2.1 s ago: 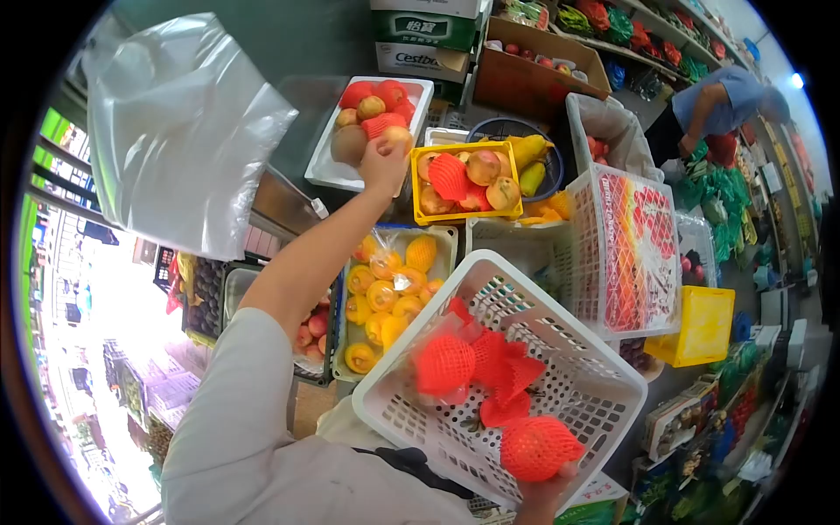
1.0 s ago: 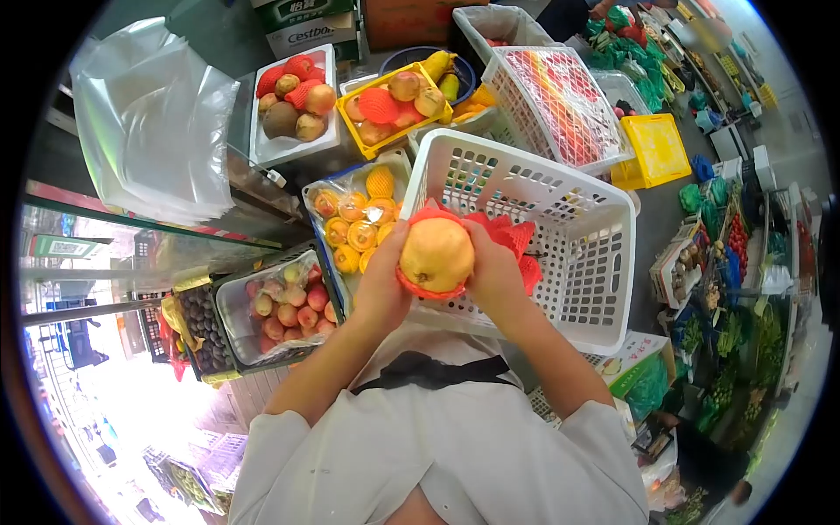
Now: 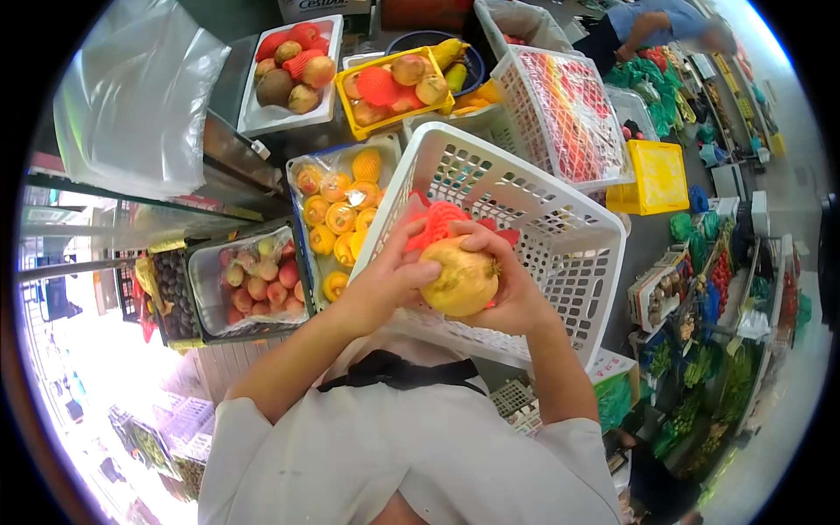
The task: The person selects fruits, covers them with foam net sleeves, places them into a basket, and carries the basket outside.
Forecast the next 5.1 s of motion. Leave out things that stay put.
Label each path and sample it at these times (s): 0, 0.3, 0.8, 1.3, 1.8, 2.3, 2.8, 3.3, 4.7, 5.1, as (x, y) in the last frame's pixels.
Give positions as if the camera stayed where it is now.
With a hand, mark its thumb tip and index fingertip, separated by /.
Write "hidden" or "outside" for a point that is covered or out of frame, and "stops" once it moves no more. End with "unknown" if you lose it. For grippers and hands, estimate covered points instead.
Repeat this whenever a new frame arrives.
white plastic basket: (496, 243) (496, 243) (496, 243) (496, 243) (496, 243) (496, 243) (496, 243) (496, 243) (482, 253) (481, 252)
yellow pomegranate: (458, 276) (452, 243) (478, 48) (416, 37) (430, 40) (362, 38) (321, 85) (324, 100) (225, 205) (225, 205)
red foam net sleeve: (440, 230) (435, 214) (412, 244) (309, 312) (319, 395) (337, 400) (343, 404) (344, 404) (302, 356) (296, 339)
left hand: (433, 261)/(429, 226) (432, 249)/(428, 217) (407, 294)/(404, 267) (312, 335)/(303, 331) (313, 400)/(312, 401) (332, 406)/(329, 407) (340, 410)/(337, 411) (340, 409)/(339, 411) (292, 356)/(295, 358) (288, 340)/(290, 339)
right hand: (454, 329)/(462, 243) (454, 306)/(452, 221) (477, 66)/(490, 55) (416, 51)/(427, 27) (422, 52)/(451, 34) (371, 50)/(366, 23) (348, 93)/(323, 77) (352, 113)/(333, 82) (442, 342)/(448, 332) (433, 338)/(443, 327)

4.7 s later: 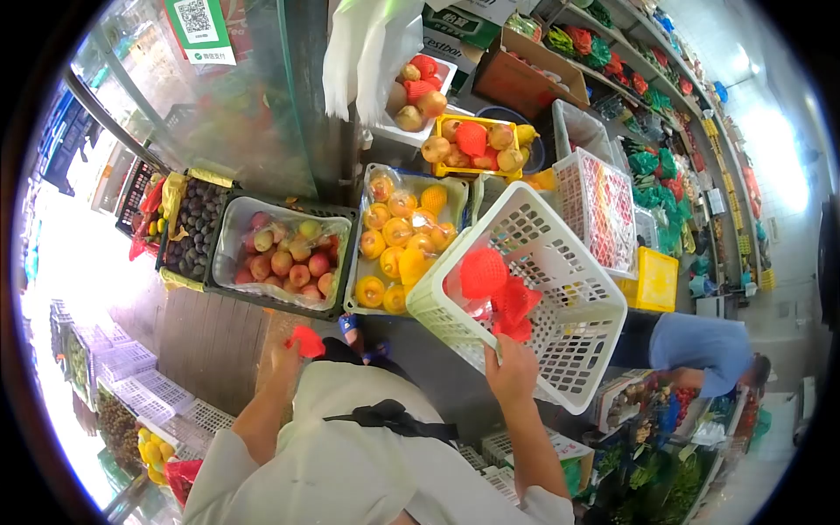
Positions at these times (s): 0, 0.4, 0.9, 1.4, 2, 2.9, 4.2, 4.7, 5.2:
white plastic basket: (522, 295) (521, 295) (522, 300) (505, 336) (404, 389) (132, 353) (57, 280) (53, 258) (43, 238)
red foam net sleeve: (307, 341) (316, 321) (374, 265) (318, 299) (231, 485) (90, 410) hidden hidden hidden
pomegranate in red foam net: (482, 273) (480, 274) (483, 276) (472, 307) (345, 382) (121, 389) hidden (36, 255) hidden
thin clear plastic bag: (466, 298) (468, 302) (470, 299) (451, 346) (331, 446) (61, 404) (50, 304) (36, 275) hidden
left hand: (299, 337)/(298, 341) (309, 318)/(308, 318) (366, 258)/(364, 261) (309, 298)/(307, 297) (207, 487)/(199, 449) unknown
right hand: (488, 348)/(498, 340) (481, 344)/(493, 336) (501, 362)/(509, 347) (495, 418)/(503, 409) (386, 517)/(379, 513) (121, 440)/(117, 438) (40, 308)/(39, 308) (37, 271)/(37, 272) unknown

